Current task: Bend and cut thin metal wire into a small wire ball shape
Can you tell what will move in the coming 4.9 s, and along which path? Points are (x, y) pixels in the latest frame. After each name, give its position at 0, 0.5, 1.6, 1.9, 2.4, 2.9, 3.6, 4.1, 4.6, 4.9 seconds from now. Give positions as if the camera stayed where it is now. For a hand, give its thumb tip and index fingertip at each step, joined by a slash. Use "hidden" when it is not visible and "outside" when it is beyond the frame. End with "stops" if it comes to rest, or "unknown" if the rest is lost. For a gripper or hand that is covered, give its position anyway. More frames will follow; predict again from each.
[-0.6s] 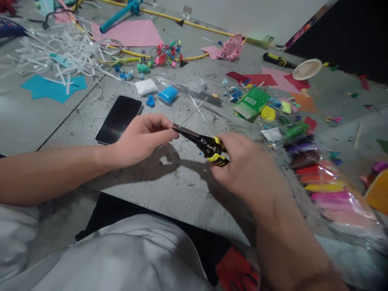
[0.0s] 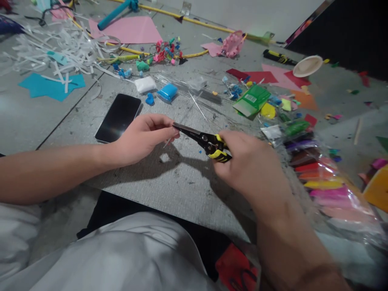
yellow and black needle-nose pliers: (211, 143) (212, 141) (211, 141) (209, 142) (208, 141) (208, 137) (204, 137) (228, 122) (237, 128) (244, 130)
thin silver wire piece: (173, 129) (177, 132) (177, 130) (177, 130) (176, 126) (176, 123) (174, 127) (175, 135) (174, 137) (175, 144)
left hand: (181, 133)/(174, 137) (184, 137)/(175, 134) (191, 140)/(175, 138) (188, 137)/(174, 139) (184, 135)/(172, 138) (186, 132)/(172, 134) (173, 132)/(171, 137) (177, 135)/(175, 135) (182, 140)/(175, 135) (183, 146)/(175, 139)
right hand: (222, 155)/(212, 145) (227, 150)/(213, 141) (224, 150)/(215, 148) (214, 148)/(211, 145) (210, 144)/(208, 148) (212, 143)/(207, 139) (201, 141)/(201, 142) (215, 128)/(222, 124) (229, 131)/(242, 124) (211, 148)/(208, 147)

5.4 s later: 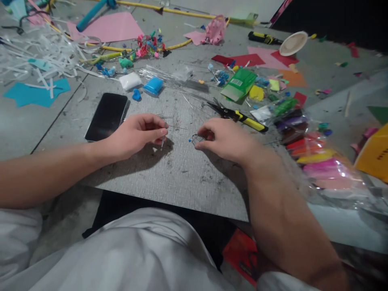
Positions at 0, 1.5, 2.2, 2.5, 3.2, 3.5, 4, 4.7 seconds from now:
small silver wire ring ball: (198, 141) (182, 124) (182, 129) (182, 130) (182, 142) stops
thin silver wire piece: (164, 136) (167, 141) (169, 150) (169, 150) (165, 148) (164, 147) hidden hidden
left hand: (173, 135)/(164, 129) (175, 144)/(169, 145) (178, 156)/(169, 149) (173, 154)/(168, 152) (167, 142)/(165, 145) (169, 145)/(166, 144) (176, 173)/(172, 165) (181, 155)/(169, 148)
right hand: (199, 145)/(199, 140) (160, 129)/(184, 126) (159, 142)/(183, 133) (163, 141)/(186, 128) (190, 128)/(183, 131) (174, 125)/(172, 113) (172, 119)/(169, 116) (174, 107)/(164, 115)

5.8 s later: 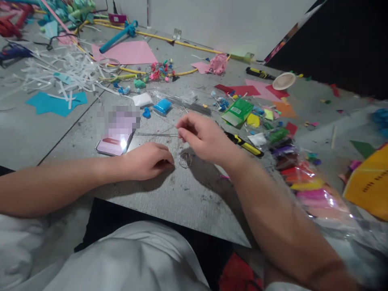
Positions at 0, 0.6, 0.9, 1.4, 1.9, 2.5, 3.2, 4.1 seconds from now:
small silver wire ring ball: (186, 160) (186, 159) (187, 160) (188, 157) (182, 159) (171, 152) (172, 156) (177, 172)
thin silver wire piece: hidden hidden hidden hidden (172, 170) (177, 167) (178, 161) (166, 163)
left hand: (166, 163)/(171, 170) (161, 155)/(166, 165) (162, 158)/(167, 165) (184, 161)/(175, 155) (183, 169)/(173, 162) (186, 163)/(174, 148) (182, 168)/(175, 159) (109, 138)/(96, 110)
right hand: (176, 135)/(177, 132) (184, 157)/(185, 157) (185, 159)/(190, 156) (186, 153)/(190, 151) (180, 155)/(181, 156) (187, 153)/(204, 144) (173, 165)/(184, 162) (167, 170)/(181, 167)

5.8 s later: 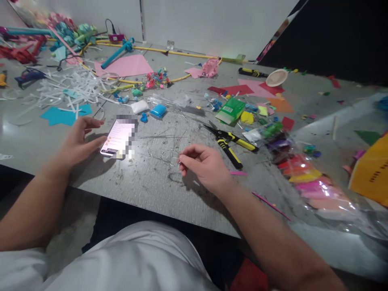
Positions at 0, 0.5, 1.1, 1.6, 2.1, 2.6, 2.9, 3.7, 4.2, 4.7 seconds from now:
small silver wire ring ball: (175, 162) (171, 154) (165, 155) (167, 157) (166, 158) (166, 156) (165, 156) (172, 156) stops
left hand: (110, 137)/(99, 128) (184, 169)/(175, 159) (176, 169)/(167, 160) (176, 173)/(171, 163) (181, 169)/(174, 166) (184, 169)/(170, 165) (181, 170)/(167, 157) unknown
right hand: (166, 161)/(180, 159) (166, 161)/(179, 158) (166, 162)/(180, 156) (166, 165)/(178, 158) (167, 163)/(176, 159) (164, 163)/(172, 162) (167, 165)/(171, 168) (166, 165)/(178, 164) (167, 162)/(178, 162) (170, 156)/(182, 158)

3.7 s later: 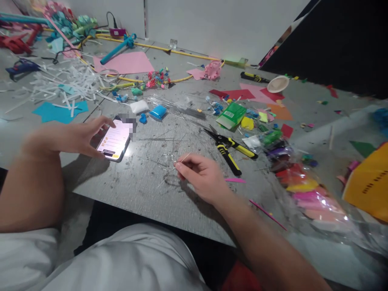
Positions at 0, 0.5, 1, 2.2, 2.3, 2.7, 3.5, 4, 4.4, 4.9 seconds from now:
small silver wire ring ball: (170, 162) (171, 161) (172, 161) (176, 159) (176, 159) (176, 158) (167, 163) (166, 170) stops
thin silver wire piece: (167, 166) (172, 168) (178, 171) (167, 164) (166, 165) (182, 171) (176, 163) (175, 168) (177, 167) (178, 167)
right hand: (164, 171)/(176, 170) (165, 168)/(176, 168) (168, 162)/(180, 164) (173, 158)/(183, 163) (173, 158)/(183, 162) (169, 160)/(181, 161) (165, 166)/(178, 164) (165, 165)/(177, 168) (167, 163)/(179, 168) (166, 167)/(178, 169)

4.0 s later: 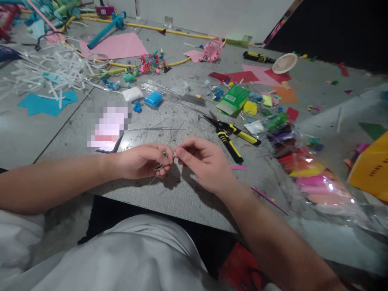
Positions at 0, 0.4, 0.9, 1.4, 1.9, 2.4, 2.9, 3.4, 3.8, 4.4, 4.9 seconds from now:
small silver wire ring ball: (163, 160) (163, 162) (164, 163) (163, 161) (162, 161) (162, 159) (159, 150) (158, 151) (159, 152) (158, 152) (158, 157)
thin silver wire piece: (172, 157) (174, 156) (175, 156) (174, 154) (173, 156) (173, 156) (167, 145) (166, 152) (166, 153) (168, 153) (170, 150)
left hand: (176, 166)/(166, 164) (176, 166)/(169, 163) (176, 171)/(168, 165) (175, 168)/(167, 163) (177, 168)/(168, 165) (174, 168)/(169, 164) (172, 154)/(164, 152) (171, 153)/(161, 151) (170, 156)/(164, 154) (171, 155)/(164, 153) (175, 153)/(168, 151)
right hand: (161, 154)/(174, 157) (163, 152)/(177, 157) (162, 156)/(176, 158) (164, 163)/(172, 161) (164, 163)/(172, 164) (168, 158)/(172, 162) (173, 155)/(173, 158) (172, 156)/(172, 159) (171, 157)/(171, 160) (170, 158)/(171, 161) (173, 157)/(172, 157)

